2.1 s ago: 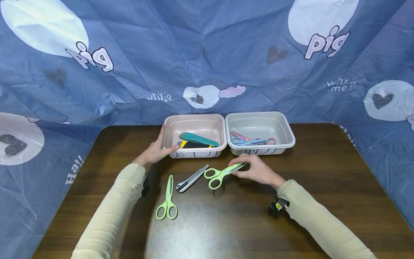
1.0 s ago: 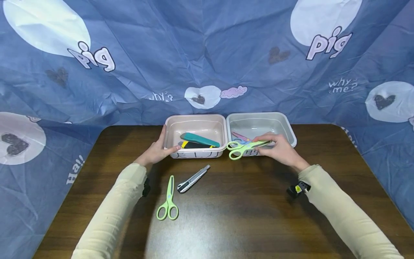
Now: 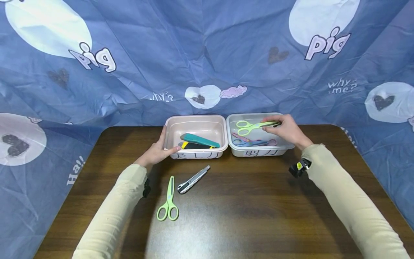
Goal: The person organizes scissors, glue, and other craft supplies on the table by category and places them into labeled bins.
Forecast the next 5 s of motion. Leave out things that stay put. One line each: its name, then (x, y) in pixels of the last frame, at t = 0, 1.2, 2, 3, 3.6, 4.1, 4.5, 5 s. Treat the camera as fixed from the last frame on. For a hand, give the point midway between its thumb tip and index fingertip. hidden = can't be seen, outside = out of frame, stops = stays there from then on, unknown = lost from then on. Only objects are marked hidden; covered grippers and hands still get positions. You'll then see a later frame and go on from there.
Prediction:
green scissors with dark blades: (256, 126) (256, 135) stops
right hand: (257, 126) (255, 125) (236, 135) (212, 159) (204, 166) (197, 169) stops

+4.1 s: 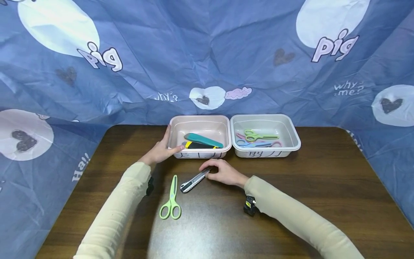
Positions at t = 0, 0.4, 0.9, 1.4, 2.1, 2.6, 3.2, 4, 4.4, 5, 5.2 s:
black and silver utility knife: (197, 179) (197, 180) (198, 177) (202, 179) (210, 170) (213, 157) (214, 144) (209, 144) stops
right hand: (201, 170) (199, 173) (201, 173) (204, 175) (211, 167) (214, 154) (216, 142) (211, 142) (206, 143) (208, 143) (208, 146)

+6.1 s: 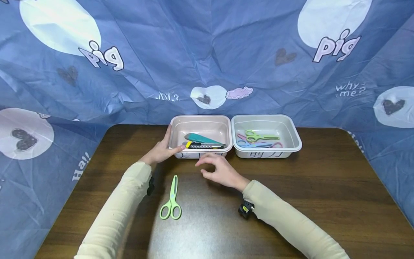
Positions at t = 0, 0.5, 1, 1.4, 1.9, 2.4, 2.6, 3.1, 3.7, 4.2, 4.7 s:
light green scissors: (172, 200) (172, 200) (172, 200) (181, 196) (186, 191) (190, 188) (191, 186) (200, 177) (218, 165) (230, 155) hidden
right hand: (197, 166) (185, 185) (172, 200) (180, 199) (193, 189) (197, 183) (199, 181) (209, 174) (225, 163) (237, 153) unknown

